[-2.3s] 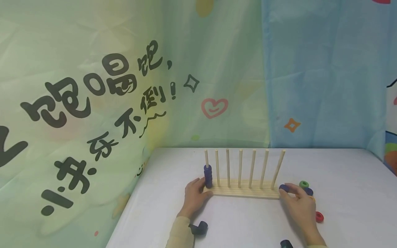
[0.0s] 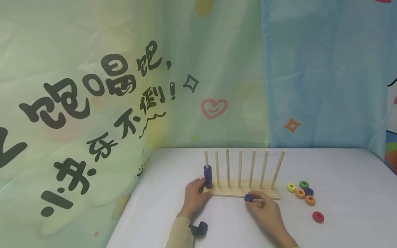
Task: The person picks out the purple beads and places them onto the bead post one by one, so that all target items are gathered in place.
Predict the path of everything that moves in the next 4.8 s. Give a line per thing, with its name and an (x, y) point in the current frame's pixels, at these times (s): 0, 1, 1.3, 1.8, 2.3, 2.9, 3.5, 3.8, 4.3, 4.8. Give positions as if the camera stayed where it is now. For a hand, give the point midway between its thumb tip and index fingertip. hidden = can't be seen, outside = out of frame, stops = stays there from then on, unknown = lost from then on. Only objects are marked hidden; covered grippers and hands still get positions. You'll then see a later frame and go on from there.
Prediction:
purple bead: (249, 198) (230, 187) (227, 182) (221, 174) (216, 167) (211, 156) (208, 150) (206, 149) (205, 152) (206, 154)
right hand: (251, 195) (233, 184) (229, 180) (224, 173) (219, 166) (215, 156) (211, 149) (209, 147) (209, 150) (210, 153)

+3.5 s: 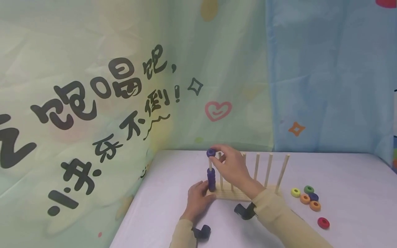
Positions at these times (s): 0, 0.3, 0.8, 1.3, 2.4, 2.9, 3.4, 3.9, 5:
purple bead: (212, 153) (209, 151) (209, 154) (209, 157) (210, 167) stops
right hand: (215, 152) (213, 150) (213, 153) (213, 156) (223, 168) (230, 181) (242, 183) (255, 187) (284, 188)

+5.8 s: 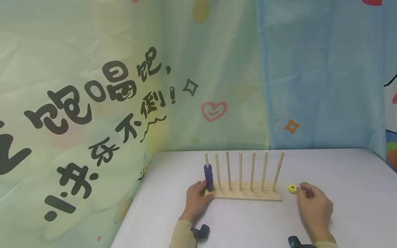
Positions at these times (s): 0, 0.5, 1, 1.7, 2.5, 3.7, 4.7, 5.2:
purple bead: (310, 193) (310, 193) (310, 193) (311, 193) (312, 191) (312, 191) (299, 188) (287, 190)
right hand: (302, 185) (312, 187) (315, 189) (315, 190) (316, 189) (315, 188) (301, 184) (288, 186)

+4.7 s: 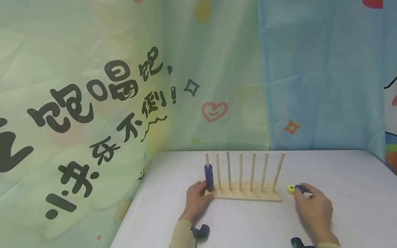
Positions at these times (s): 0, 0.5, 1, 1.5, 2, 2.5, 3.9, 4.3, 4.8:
purple bead: (300, 189) (287, 191) (278, 193) (266, 196) (260, 195) (250, 194) (242, 174) (239, 170) (234, 164)
right hand: (301, 185) (288, 186) (277, 190) (267, 193) (260, 192) (252, 191) (243, 173) (242, 169) (237, 163)

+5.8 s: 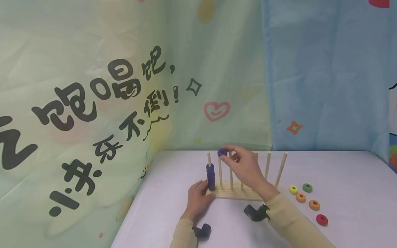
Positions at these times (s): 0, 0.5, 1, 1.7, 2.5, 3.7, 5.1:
purple bead: (222, 153) (217, 152) (212, 150) (209, 152) (210, 163) stops
right hand: (225, 152) (220, 150) (215, 149) (212, 150) (213, 151) (225, 179) (255, 194)

